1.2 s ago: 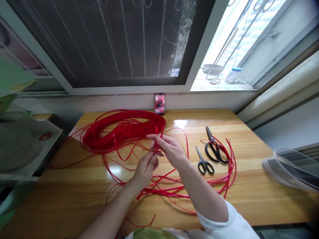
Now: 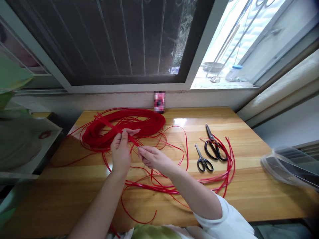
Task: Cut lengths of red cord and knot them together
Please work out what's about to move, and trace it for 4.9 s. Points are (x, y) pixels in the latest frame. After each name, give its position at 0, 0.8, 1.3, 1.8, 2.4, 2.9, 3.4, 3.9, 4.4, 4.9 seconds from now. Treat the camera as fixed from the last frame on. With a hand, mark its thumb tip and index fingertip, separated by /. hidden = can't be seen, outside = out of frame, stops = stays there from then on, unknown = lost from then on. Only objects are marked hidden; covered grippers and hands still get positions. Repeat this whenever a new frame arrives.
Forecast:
bunch of red cord strands: (134, 141) (117, 157) (126, 164) (171, 151) (172, 155) (158, 151) (153, 150) (170, 159) (169, 154) (164, 150)
left hand: (124, 129)/(130, 131) (45, 153)/(48, 150) (41, 152)/(44, 161) unknown
right hand: (138, 148)/(142, 159) (161, 157)/(170, 165) (175, 160)/(184, 167) (177, 152)/(184, 158) (170, 158)/(170, 163) (176, 155)/(179, 163) (181, 157)/(184, 165) (172, 156)/(172, 164) (180, 153)/(177, 160) (207, 166)/(206, 164)

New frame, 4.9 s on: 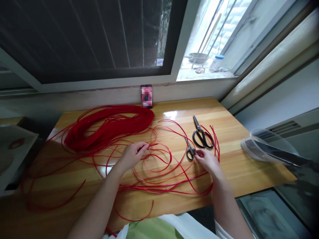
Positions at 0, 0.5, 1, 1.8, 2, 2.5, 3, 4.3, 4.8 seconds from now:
small black-handled scissors: (190, 151) (189, 150) (206, 142) (156, 154) (156, 154) (157, 154) (177, 138) (184, 139) (184, 139)
bunch of red cord strands: (153, 145) (151, 145) (151, 142) (148, 145) (148, 145) (148, 145) (145, 140) (141, 140) (147, 140)
left hand: (148, 146)/(149, 150) (148, 145)/(150, 153) (147, 142)/(149, 147) (146, 145)/(149, 150) (146, 144)/(149, 150) (145, 144)/(148, 150) (142, 141)/(145, 146) (137, 135)/(143, 138) (149, 139)/(152, 138)
right hand: (195, 155)/(195, 153) (191, 155)/(195, 155) (207, 150)/(208, 150) (157, 162)/(157, 162) (158, 164)/(157, 162) (157, 161)/(163, 162) (176, 143)/(178, 144) (146, 145)/(146, 157) (144, 148)/(147, 157)

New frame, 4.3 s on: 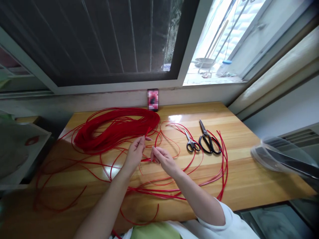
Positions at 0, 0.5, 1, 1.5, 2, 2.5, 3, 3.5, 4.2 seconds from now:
bunch of red cord strands: (149, 143) (154, 143) (155, 140) (161, 142) (172, 139) (175, 139) (149, 138) (160, 141) (153, 134)
left hand: (145, 137)/(150, 141) (156, 142)/(159, 141) (156, 140)/(159, 142) (161, 143)/(162, 152) (159, 146)/(158, 154) (141, 150)/(138, 158) (145, 141)/(145, 148) (154, 146)/(154, 154) (133, 146)/(131, 152)
right hand: (153, 148)/(152, 160) (151, 150)/(154, 159) (153, 152)/(152, 149) (164, 139)/(157, 137) (188, 128)/(183, 131) (225, 120)/(220, 124) (173, 135)/(167, 136) (168, 133)/(165, 134) (199, 116)/(193, 121)

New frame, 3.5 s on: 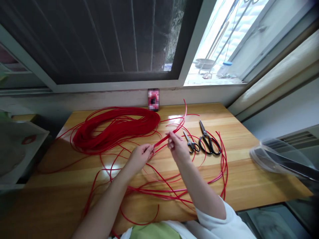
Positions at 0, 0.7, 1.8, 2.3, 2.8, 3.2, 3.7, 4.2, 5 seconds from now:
small black-handled scissors: (191, 145) (191, 145) (191, 145) (191, 145) (191, 145) (175, 151) (181, 150) (165, 157) (167, 156)
bunch of red cord strands: (160, 141) (154, 134) (166, 138) (166, 144) (151, 140) (143, 141) (142, 140) (145, 139) (150, 142)
left hand: (154, 146)/(154, 155) (134, 147)/(132, 153) (154, 151)/(150, 160) (152, 159)/(156, 166) (149, 149)/(147, 155) (145, 136)/(146, 139) (144, 134)/(145, 137) (148, 135)/(150, 136) (155, 139)/(155, 143)
right hand: (169, 133)/(166, 135) (199, 117)/(194, 122) (186, 115)/(186, 121) (182, 121)/(183, 126) (179, 130)/(176, 129) (184, 149)/(176, 148) (182, 155)/(181, 153) (165, 168)/(171, 161) (166, 165)/(174, 158)

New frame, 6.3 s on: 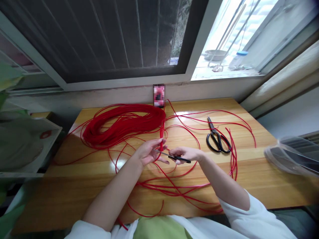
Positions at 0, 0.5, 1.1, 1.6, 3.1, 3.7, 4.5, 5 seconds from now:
small black-handled scissors: (174, 157) (174, 158) (174, 158) (177, 160) (188, 138) stops
bunch of red cord strands: (161, 142) (160, 142) (161, 142) (157, 141) (160, 143) (165, 141) (173, 137) (173, 135)
right hand: (175, 165)/(177, 161) (175, 165)/(176, 162) (175, 166)/(176, 162) (178, 169)/(182, 162) (165, 146)/(164, 152) (168, 143)/(167, 150) (172, 140)/(174, 145) (172, 140)/(167, 145)

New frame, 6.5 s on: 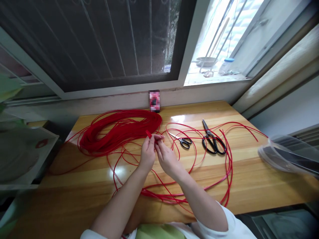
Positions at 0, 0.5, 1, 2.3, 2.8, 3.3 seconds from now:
bunch of red cord strands: (151, 137) (150, 138) (150, 136) (150, 145) (162, 147) (147, 142)
left hand: (154, 136)/(160, 138) (153, 135)/(160, 137) (153, 135)/(162, 140) (101, 145)/(86, 144) (161, 146)/(161, 153) (129, 139)/(127, 146)
right hand: (156, 146)/(153, 140) (157, 146)/(152, 136) (155, 146)/(152, 138) (180, 144)/(186, 150) (162, 148)/(168, 154) (166, 143)/(175, 149)

